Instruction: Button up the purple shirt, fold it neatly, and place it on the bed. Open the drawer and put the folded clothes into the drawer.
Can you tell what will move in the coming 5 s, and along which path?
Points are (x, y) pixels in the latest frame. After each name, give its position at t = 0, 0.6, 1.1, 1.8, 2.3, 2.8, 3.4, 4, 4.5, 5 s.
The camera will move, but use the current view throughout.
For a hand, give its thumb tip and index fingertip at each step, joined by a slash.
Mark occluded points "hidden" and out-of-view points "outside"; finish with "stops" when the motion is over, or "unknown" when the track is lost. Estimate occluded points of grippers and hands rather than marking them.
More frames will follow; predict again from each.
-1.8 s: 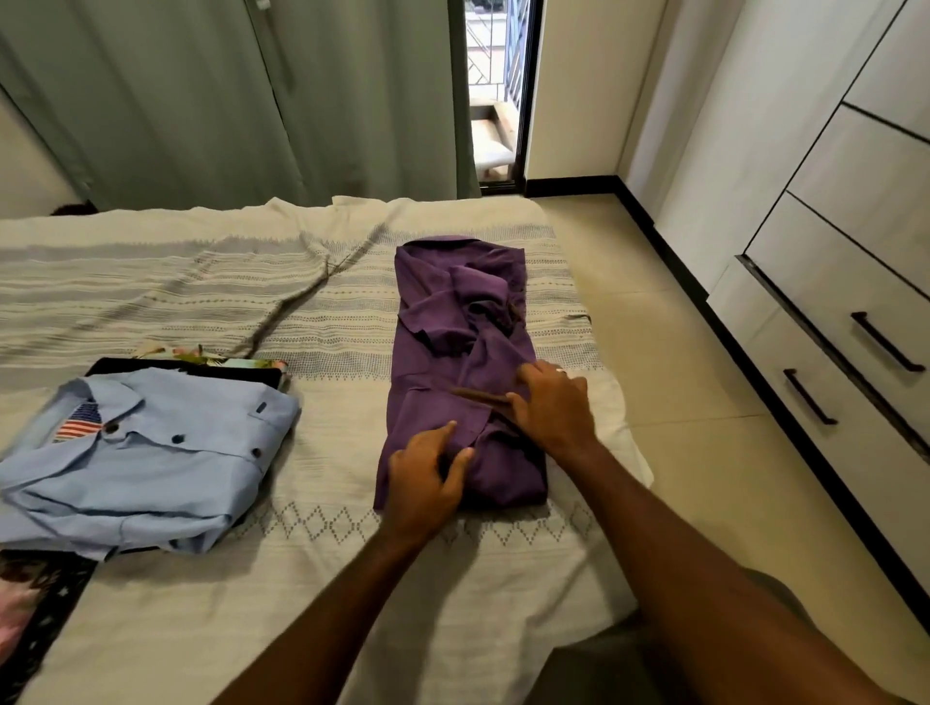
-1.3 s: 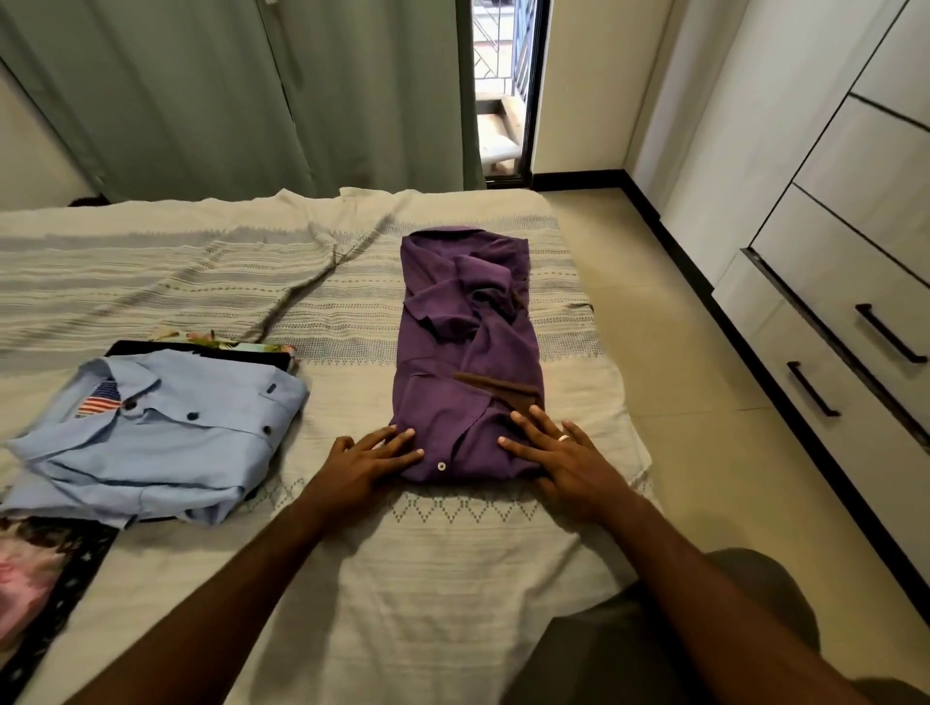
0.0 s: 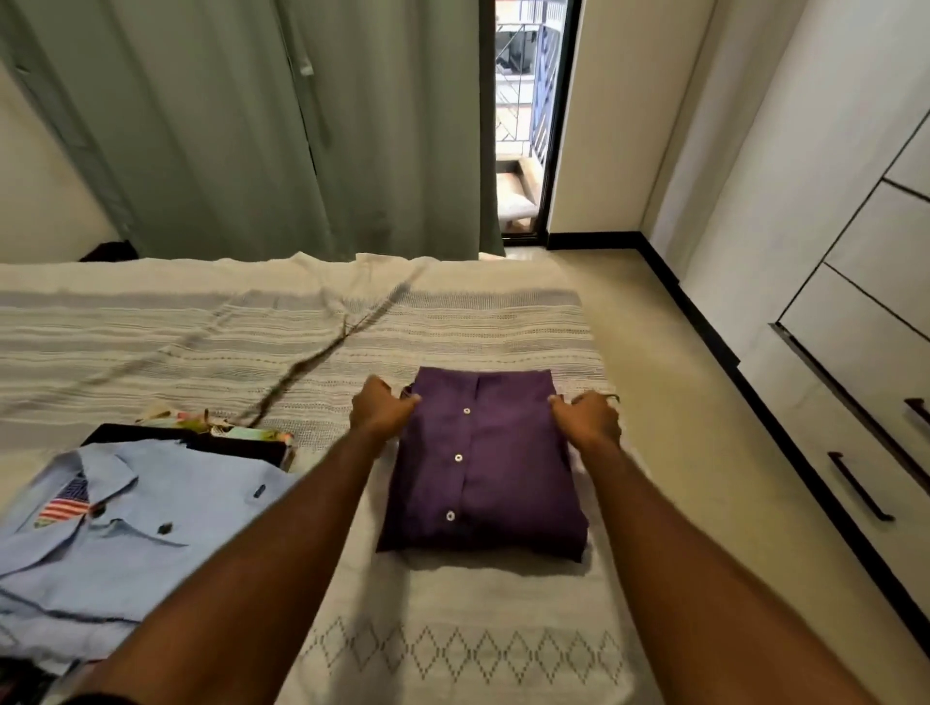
purple button-up shirt: (484, 462) (501, 459) (475, 501) (429, 579) (319, 501) (115, 564) (179, 521) stops
wide light wood drawer with black handle: (889, 262) (889, 262) (889, 262) (889, 262) (889, 262) (889, 262) (889, 262) (889, 262) (889, 262) outside
left hand: (423, 399)/(392, 396) (457, 412)/(452, 403) (348, 488)/(385, 492) (357, 552)/(321, 526) (211, 501)/(169, 476) outside (598, 425)/(583, 435) outside outside outside
right hand: (548, 398)/(570, 411) (525, 416)/(529, 398) (390, 507)/(381, 473) (433, 509)/(448, 513) (329, 450)/(324, 404) (139, 505)/(144, 463) (678, 449)/(669, 444) outside outside outside

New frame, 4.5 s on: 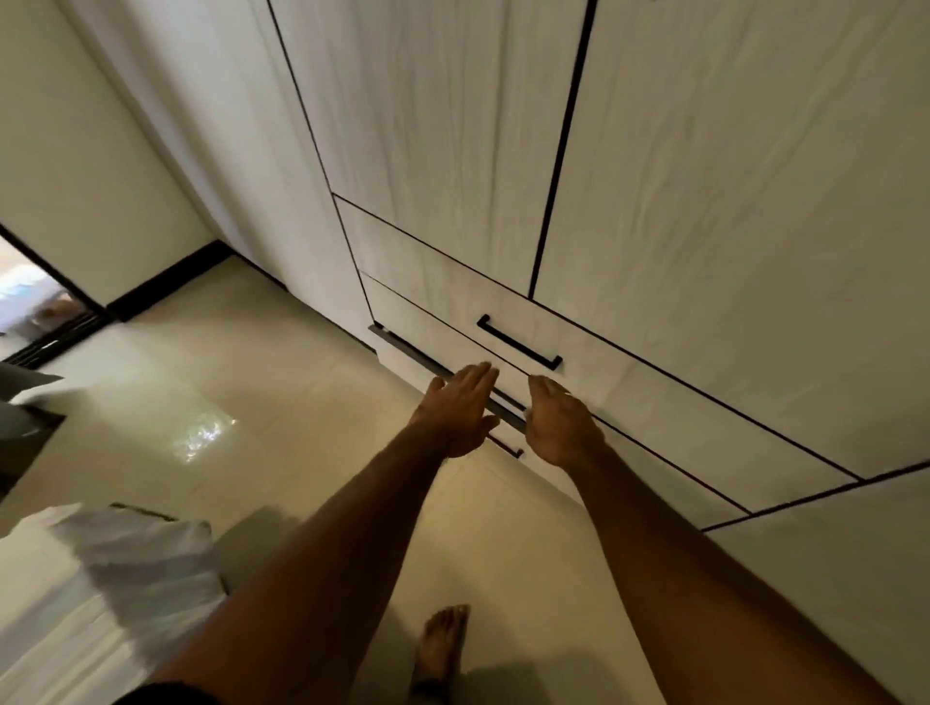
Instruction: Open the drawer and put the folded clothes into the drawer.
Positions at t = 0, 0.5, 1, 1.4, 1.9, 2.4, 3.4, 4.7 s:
wide light wood drawer with black handle: (530, 345) (522, 333) (514, 338) (494, 408) (441, 529) (424, 552) hidden hidden
left hand: (500, 417)/(496, 362) (495, 377)/(513, 331) (476, 385)/(499, 345) (405, 476)/(429, 426) (285, 611)/(317, 554) (249, 644)/(288, 588) outside outside
right hand: (526, 416)/(534, 376) (510, 387)/(531, 340) (493, 412)/(516, 357) (432, 498)/(448, 444) (311, 653)/(327, 583) (282, 691)/(303, 619) outside outside

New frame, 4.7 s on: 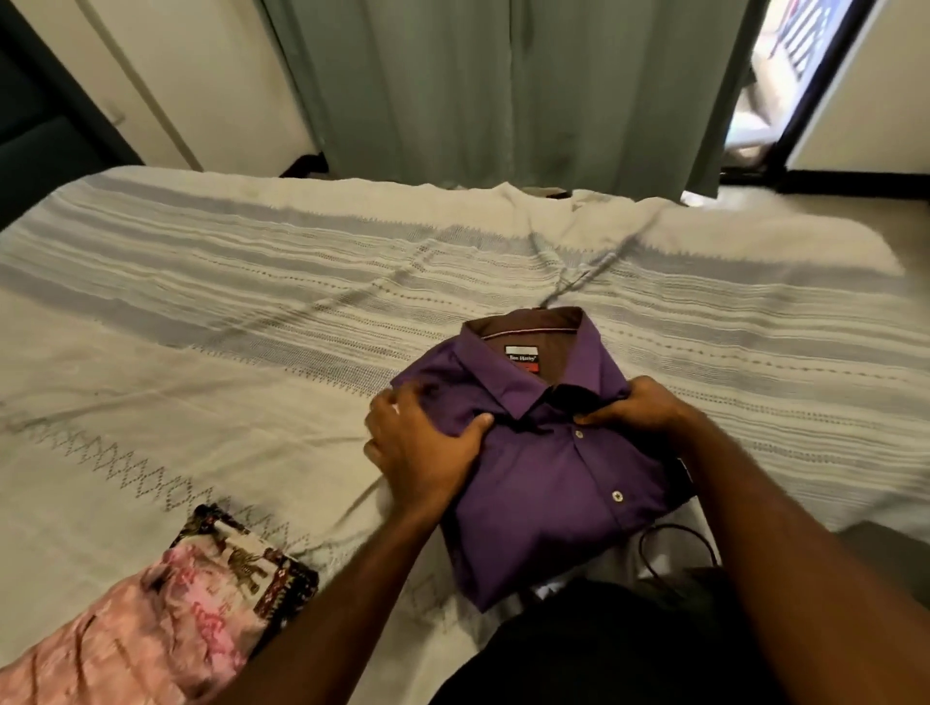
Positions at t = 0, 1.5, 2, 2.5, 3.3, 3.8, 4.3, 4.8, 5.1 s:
purple button-up shirt: (535, 451) outside outside outside outside stops
stack of pink and black patterned clothes: (153, 632) (153, 632) (153, 632) (153, 632) (153, 632) (153, 632) (153, 632) (153, 632) (155, 668)

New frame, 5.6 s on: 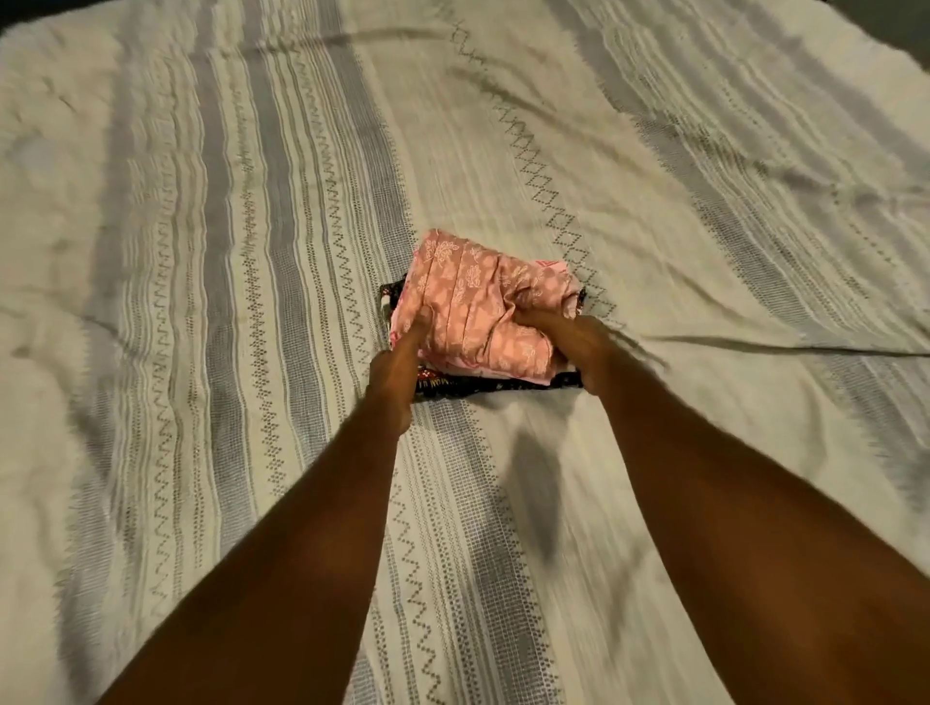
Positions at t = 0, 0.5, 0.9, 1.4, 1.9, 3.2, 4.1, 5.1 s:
stack of pink and black patterned clothes: (480, 317) (504, 509) (498, 514) (549, 689) outside outside outside hidden
left hand: (427, 302)/(416, 337) (479, 556)/(482, 563) (494, 527)/(462, 528) outside/(520, 686) unknown
right hand: (516, 317)/(537, 324) (551, 570)/(609, 533) (496, 513)/(538, 427) outside/(599, 667) unknown

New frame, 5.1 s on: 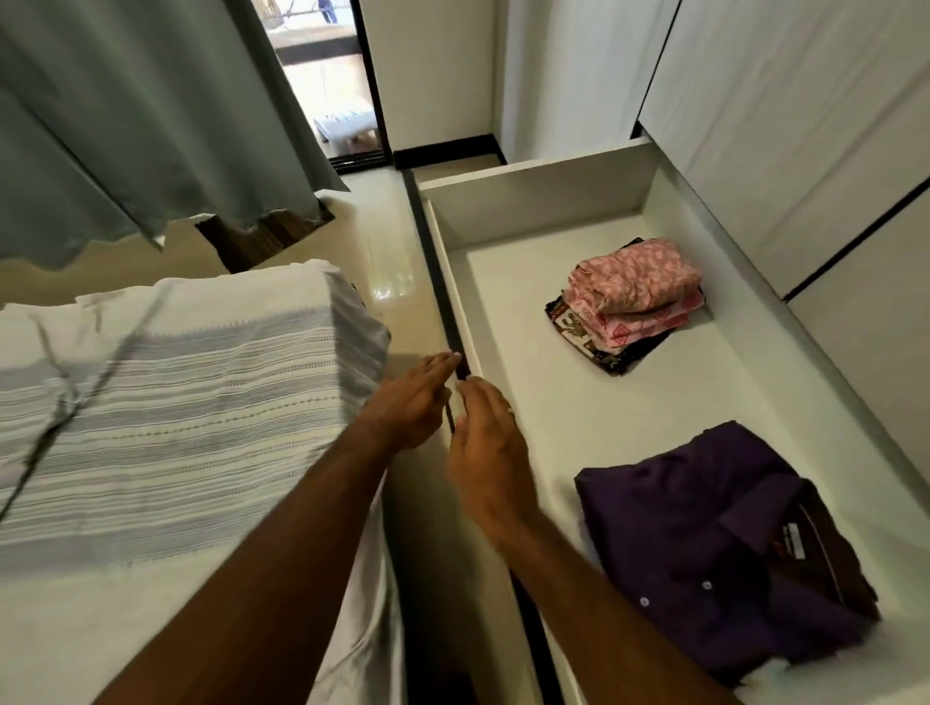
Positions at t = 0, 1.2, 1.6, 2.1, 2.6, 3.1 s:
wide light wood drawer with black handle: (618, 414) (637, 409) (674, 395) (727, 364) (738, 343) (741, 343)
left hand: (448, 388)/(456, 349) (518, 402)/(552, 383) (579, 378)/(615, 369) (674, 352)/(707, 347) (714, 337)/(751, 337) (699, 346)/(750, 337)
right hand: (458, 416)/(459, 376) (516, 441)/(550, 399) (550, 445)/(598, 402) (669, 388)/(714, 361) (695, 384)/(750, 351) (690, 385)/(749, 353)

